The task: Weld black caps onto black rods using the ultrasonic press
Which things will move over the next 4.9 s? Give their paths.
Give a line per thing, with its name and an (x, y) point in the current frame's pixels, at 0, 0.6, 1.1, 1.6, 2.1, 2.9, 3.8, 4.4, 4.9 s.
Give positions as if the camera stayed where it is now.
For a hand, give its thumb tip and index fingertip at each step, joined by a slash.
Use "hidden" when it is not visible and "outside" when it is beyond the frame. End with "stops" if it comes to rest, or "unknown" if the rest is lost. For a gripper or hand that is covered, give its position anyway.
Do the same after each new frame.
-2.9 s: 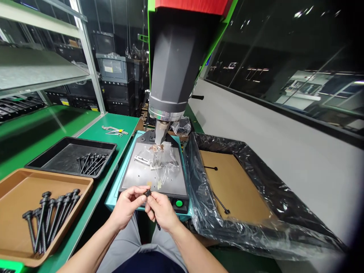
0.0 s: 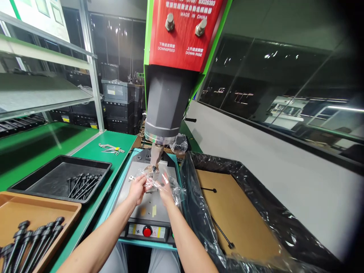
black rod with round head: hidden (152, 177) (152, 177) (152, 177) (152, 177) (152, 177) (152, 177) (151, 182) (145, 213)
clear plastic film: (165, 184) (161, 182) (160, 184) (160, 184) (160, 184) (160, 184) (161, 187) (164, 177) (160, 186)
left hand: (147, 177)/(147, 174) (145, 181)/(145, 179) (145, 185)/(144, 186) (143, 192)/(142, 194) (124, 226)/(121, 233) (126, 244)/(119, 253) (145, 178)/(145, 181) (144, 171)/(144, 172) (144, 174)/(144, 177)
right hand: (156, 182)/(163, 173) (156, 217)/(156, 201) (161, 229)/(160, 212) (171, 233)/(168, 222) (177, 238)/(176, 244) (166, 244)/(166, 252) (142, 196)/(142, 183) (153, 168)/(153, 165) (146, 198)/(147, 199)

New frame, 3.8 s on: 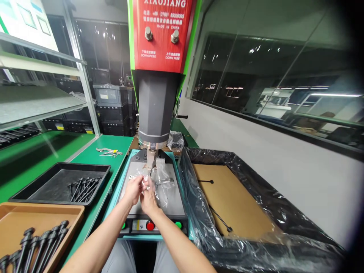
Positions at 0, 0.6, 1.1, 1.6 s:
black rod with round head: (151, 175) (150, 178) (146, 208) (141, 208)
clear plastic film: (160, 182) (161, 172) (158, 181) (155, 176)
left hand: (143, 175)/(143, 178) (142, 168)/(142, 170) (142, 171)/(143, 174) (139, 205)/(141, 203)
right hand: (142, 192)/(141, 181) (150, 165)/(150, 163) (145, 194)/(147, 195) (142, 201)/(146, 196)

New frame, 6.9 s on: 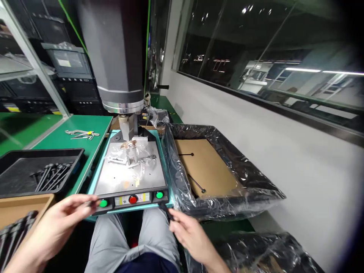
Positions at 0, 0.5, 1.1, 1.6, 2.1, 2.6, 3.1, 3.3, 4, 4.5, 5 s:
black rod with round head: (169, 215) (132, 215) (133, 217) (140, 228) (125, 219) (123, 171) (130, 154) (130, 154) (127, 155) stops
clear plastic film: (136, 155) (136, 155) (136, 155) (136, 155) (136, 155) (134, 156) (135, 146) (135, 147) (135, 154) stops
right hand: (177, 222)/(170, 211) (135, 220)/(130, 211) (135, 225)/(129, 222) (135, 205)/(130, 208) (114, 198)/(117, 196) (127, 160)/(129, 155) (124, 145)/(127, 142) (128, 143)/(128, 142) (136, 168)/(136, 160) (141, 183)/(138, 177) (155, 198)/(153, 201)

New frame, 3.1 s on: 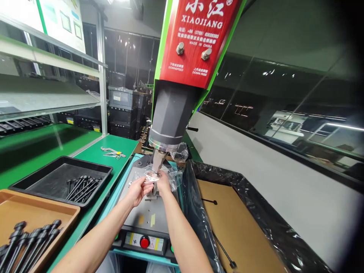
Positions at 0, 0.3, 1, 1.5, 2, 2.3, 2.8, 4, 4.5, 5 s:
clear plastic film: (161, 177) (161, 178) (160, 185) (159, 187) (159, 187) (159, 187) (159, 187) (160, 188) (160, 181) (160, 181)
left hand: (146, 177)/(147, 178) (146, 178)/(148, 179) (147, 185)/(147, 187) (146, 187)/(147, 190) (125, 229)/(122, 236) (122, 234)/(119, 242) (120, 245)/(116, 252) (147, 187)/(150, 189) (146, 183)/(148, 183) (145, 178)/(146, 179)
right hand: (152, 173)/(153, 171) (156, 173)/(155, 171) (156, 201)/(156, 191) (159, 222)/(156, 212) (172, 248)/(168, 251) (170, 248)/(166, 252) (168, 252)/(165, 259) (148, 196)/(148, 189) (155, 175)/(154, 172) (154, 175)/(155, 173)

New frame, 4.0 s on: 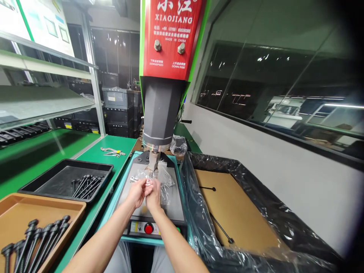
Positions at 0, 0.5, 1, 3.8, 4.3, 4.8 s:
black rod with round head: (152, 177) (153, 179) (152, 179) (34, 245) stops
black rod with round head: (222, 229) (222, 229) (222, 229) (217, 228) (233, 212) (168, 236)
left hand: (146, 179)/(149, 181) (145, 175)/(147, 176) (144, 172)/(145, 172) unknown
right hand: (148, 187)/(147, 181) (153, 169)/(152, 166) (153, 168)/(153, 166) (210, 218)/(216, 223) (224, 208)/(226, 202) (166, 225)/(164, 229)

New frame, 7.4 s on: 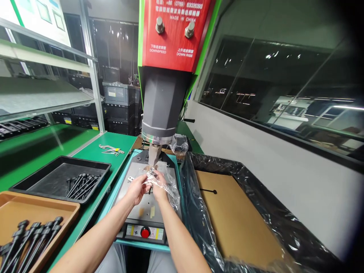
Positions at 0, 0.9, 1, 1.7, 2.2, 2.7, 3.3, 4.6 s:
black rod with round head: (151, 187) (153, 180) (153, 180) (150, 178) stops
left hand: (148, 175)/(149, 176) (147, 175)/(148, 177) (148, 177)/(149, 179) (150, 177)/(151, 181) (125, 211)/(125, 208) (113, 235)/(112, 233) (115, 226)/(110, 237) (145, 179)/(144, 182)

